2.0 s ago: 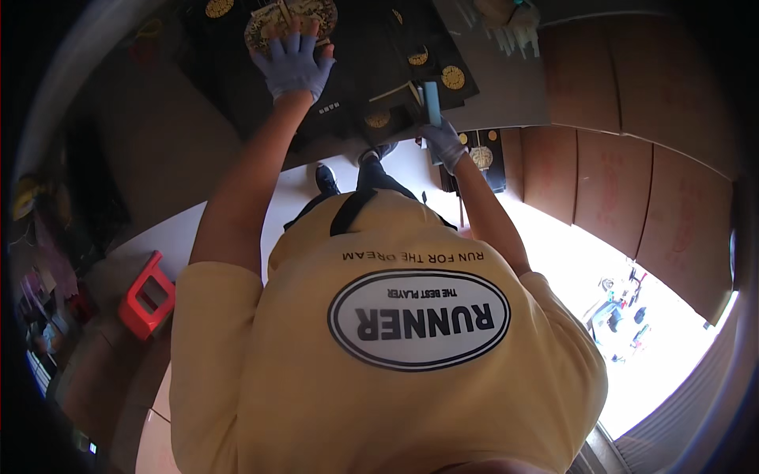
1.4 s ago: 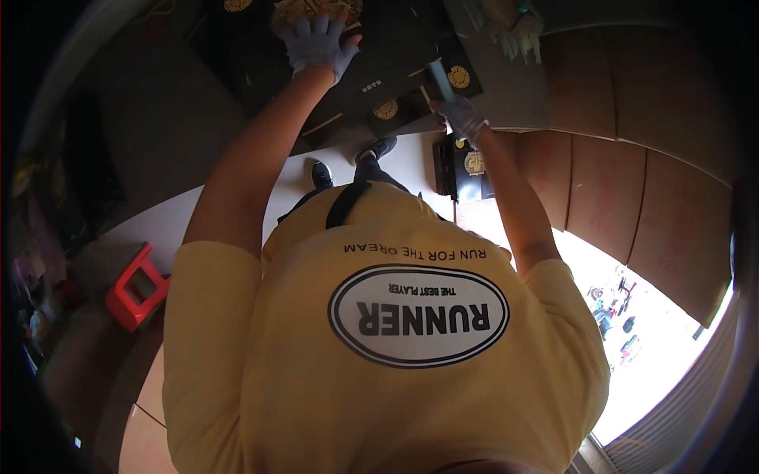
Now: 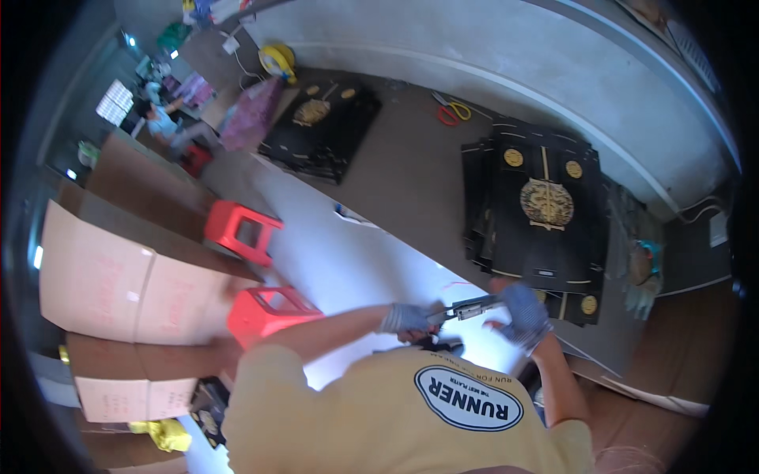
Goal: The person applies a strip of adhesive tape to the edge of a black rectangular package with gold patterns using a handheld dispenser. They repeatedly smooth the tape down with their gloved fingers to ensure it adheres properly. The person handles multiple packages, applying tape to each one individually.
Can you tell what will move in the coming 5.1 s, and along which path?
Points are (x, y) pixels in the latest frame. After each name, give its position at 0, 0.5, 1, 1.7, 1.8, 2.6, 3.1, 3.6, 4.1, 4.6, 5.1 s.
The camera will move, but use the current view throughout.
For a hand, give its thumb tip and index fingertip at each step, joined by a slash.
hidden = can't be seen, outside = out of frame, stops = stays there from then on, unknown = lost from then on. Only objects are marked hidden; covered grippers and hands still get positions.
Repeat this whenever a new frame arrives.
light blue plier stapler: (472, 308) (379, 293) (320, 232) (306, 198) (302, 193) (306, 168) (307, 165) (294, 139) (288, 101) (286, 109) (294, 149)
small strip of staples: hidden hidden hidden (411, 114) (419, 123) (421, 165) (419, 153) (388, 127) (283, 88) (281, 96) hidden
left hand: (434, 331)/(432, 331) (340, 330)/(350, 327) (312, 229)/(333, 242) (298, 196)/(308, 207) (298, 192)/(307, 201) (300, 163)/(312, 174) (301, 160)/(312, 171) (287, 119)/(296, 124) (282, 105)/(300, 101) (282, 115)/(300, 110) (276, 147)/(287, 145)
right hand: (487, 321)/(495, 290) (408, 282)/(410, 274) (323, 221)/(322, 219) (413, 115)/(414, 113) (421, 125)/(422, 121) (424, 166)/(423, 164) (422, 154)/(424, 152) (387, 129)/(389, 125) (288, 96)/(290, 89) (282, 107)/(286, 99) (302, 173)/(303, 162)

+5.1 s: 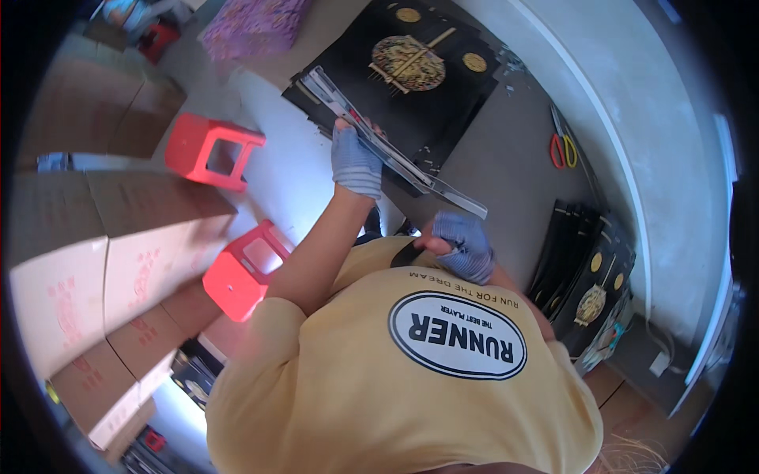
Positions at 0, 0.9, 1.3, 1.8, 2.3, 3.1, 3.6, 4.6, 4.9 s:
light blue plier stapler: (374, 137) (438, 250) (459, 333) (498, 397) (527, 410) (536, 373) (538, 362) (520, 348) (522, 350)
black bag with gold patterns: (589, 308) (589, 308) (589, 308) (589, 308) (589, 308) (558, 307) hidden hidden (573, 304)
left hand: (336, 120)/(358, 122) (406, 238)/(410, 236) (443, 350)/(441, 316) (499, 410)/(501, 385) (527, 411)/(529, 391) (546, 329)/(568, 311) unknown
right hand: (426, 253)/(422, 220) (481, 227)/(489, 215) (484, 295)/(481, 289) (503, 403)/(497, 381) (520, 417)/(524, 397) (525, 374)/(526, 372) (527, 366)/(529, 360) (510, 357)/(508, 351) (513, 362)/(511, 352)

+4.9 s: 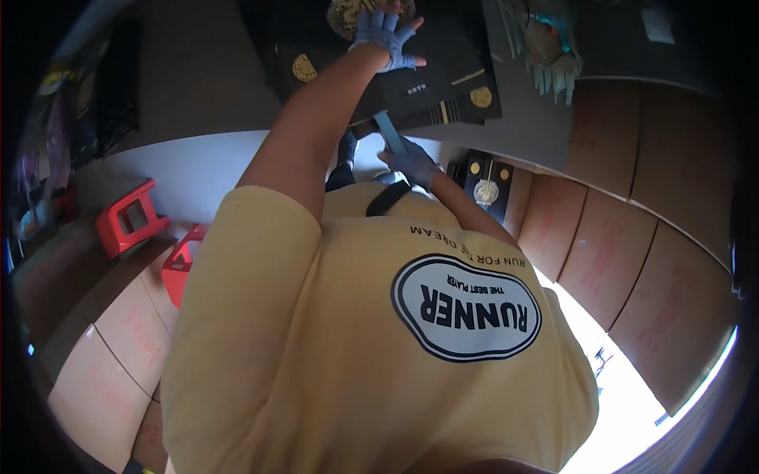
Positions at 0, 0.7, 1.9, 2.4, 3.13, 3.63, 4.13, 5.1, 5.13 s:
light blue plier stapler: (390, 135) hidden (459, 190) (460, 163) (454, 116) (437, 114) (439, 114) (439, 125) (439, 125)
black bag with gold patterns: (379, 26) (380, 23) (191, 97) stops
black bag with gold patterns: hidden hidden (359, 12) (386, 30) (379, 33) (383, 38) (383, 34) stops
left hand: (422, 61)/(419, 18) (334, 81)/(322, 91) (393, 19)/outside (399, 54)/(399, 9) (376, 75)/(386, 22) (380, 76)/(391, 23) (381, 80)/(395, 37) stops
right hand: (380, 157)/(385, 149) (445, 192)/(456, 181) (438, 203)/(443, 189) (438, 171)/(445, 162) (431, 125)/(431, 114) (414, 124)/(415, 114) (414, 127)/(419, 115) (427, 141)/(435, 137) (429, 140)/(437, 137)

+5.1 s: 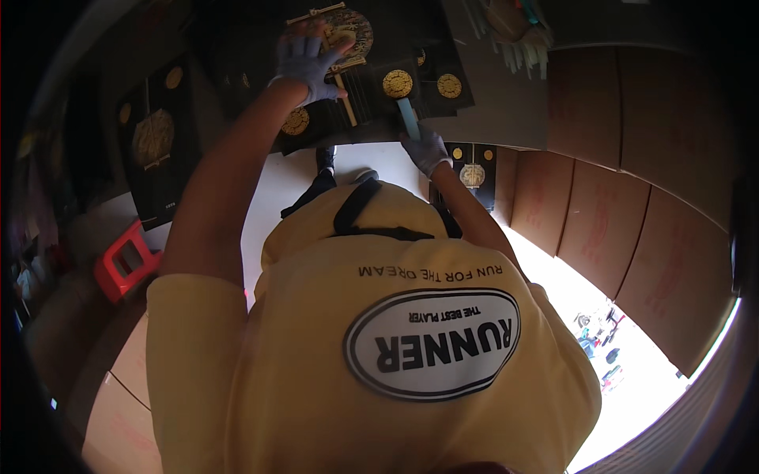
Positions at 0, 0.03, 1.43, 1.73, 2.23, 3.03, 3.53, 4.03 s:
light blue plier stapler: (410, 121) (410, 121) (409, 135) (482, 74) (451, 109) (409, 126) (374, 145) (362, 153)
black bag with gold patterns: (330, 36) (331, 36) (338, 24) (369, 35) (327, 26) (322, 23) (340, 27) (337, 21)
left hand: (340, 93)/(348, 40) (340, 93)/(348, 40) (379, 72)/(364, 25) (369, 79)/(377, 49) (349, 35)/(334, 7) (355, 37)/(330, 3) (366, 46)/(347, 10) (355, 41)/(338, 7)
right hand: (400, 140)/(408, 133) (402, 138)/(410, 133) (390, 151)/(382, 139) (455, 77)/(451, 81) (431, 124)/(440, 113) (399, 142)/(403, 142) (362, 168)/(365, 161) (353, 173)/(362, 158)

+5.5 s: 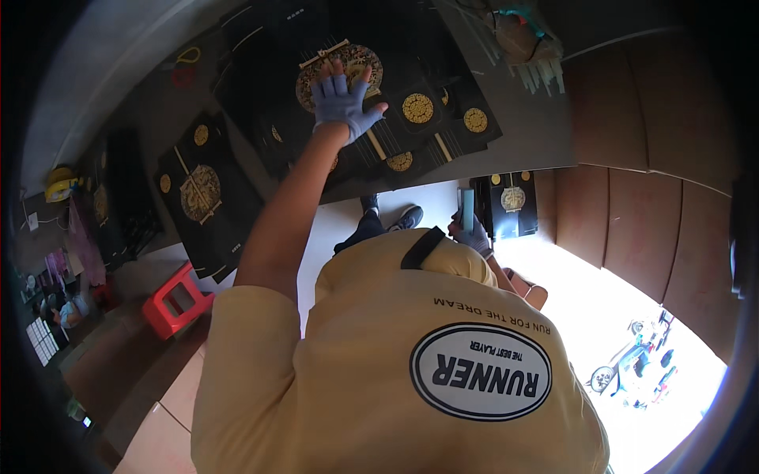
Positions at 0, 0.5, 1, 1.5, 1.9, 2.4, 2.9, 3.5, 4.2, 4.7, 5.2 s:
light blue plier stapler: (466, 212) (458, 171) (461, 144) (435, 146) (441, 153) (384, 177) (435, 159) (483, 82) (446, 185) (483, 146) (388, 199)
black bag with gold patterns: (338, 76) (339, 78) (338, 76) (341, 76) (344, 76) (347, 80) (351, 85) (367, 87) (374, 86) (383, 78) (382, 105)
left hand: (381, 110)/(366, 68) (369, 134)/(367, 75) (369, 134)/(366, 76) unknown
right hand: (448, 227)/(452, 218) (440, 190)/(444, 178) (447, 167)/(453, 145) (429, 165)/(440, 158) (425, 176)/(428, 168) (381, 197)/(391, 195) (422, 171)/(412, 169) (463, 102)/(480, 90) (429, 203)/(431, 194) (465, 172)/(466, 170) (379, 216)/(382, 218)

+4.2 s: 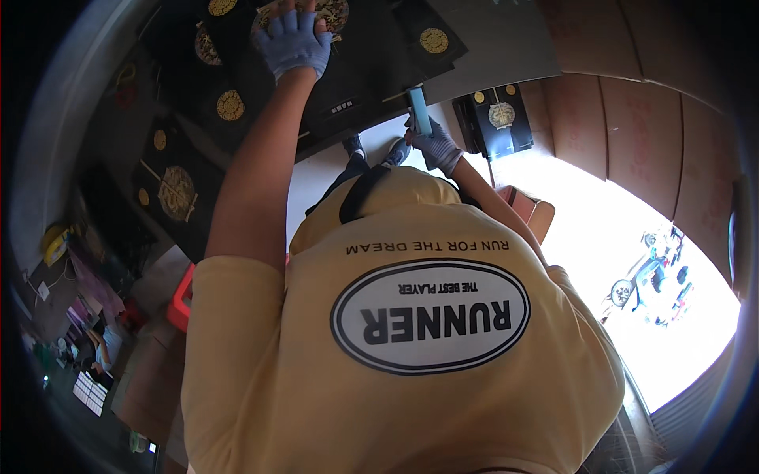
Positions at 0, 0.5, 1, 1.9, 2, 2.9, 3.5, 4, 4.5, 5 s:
light blue plier stapler: (419, 113) (450, 65) (360, 140) (470, 30) (468, 27) (482, 40) (482, 40) hidden hidden hidden
black bag with gold patterns: (311, 33) (319, 21) (323, 49) (309, 23) (304, 24) (179, 110) (198, 202) (194, 205) (203, 202) (204, 200)
left hand: (321, 23)/outside (331, 17)/outside (335, 21)/outside (295, 126)/(293, 133) (309, 127)/(313, 131) (113, 156)/(108, 146) (199, 194)/(175, 197) (207, 202)/(186, 203) stops
right hand: (404, 135)/(404, 125) (436, 95)/(437, 94) (354, 161)/(359, 161) (466, 41)/(491, 30) (468, 38)/(495, 27) (275, 151)/(272, 127) (189, 185)/(185, 174) (146, 180)/(134, 181) (137, 161)/(122, 166) (139, 173)/(129, 164)

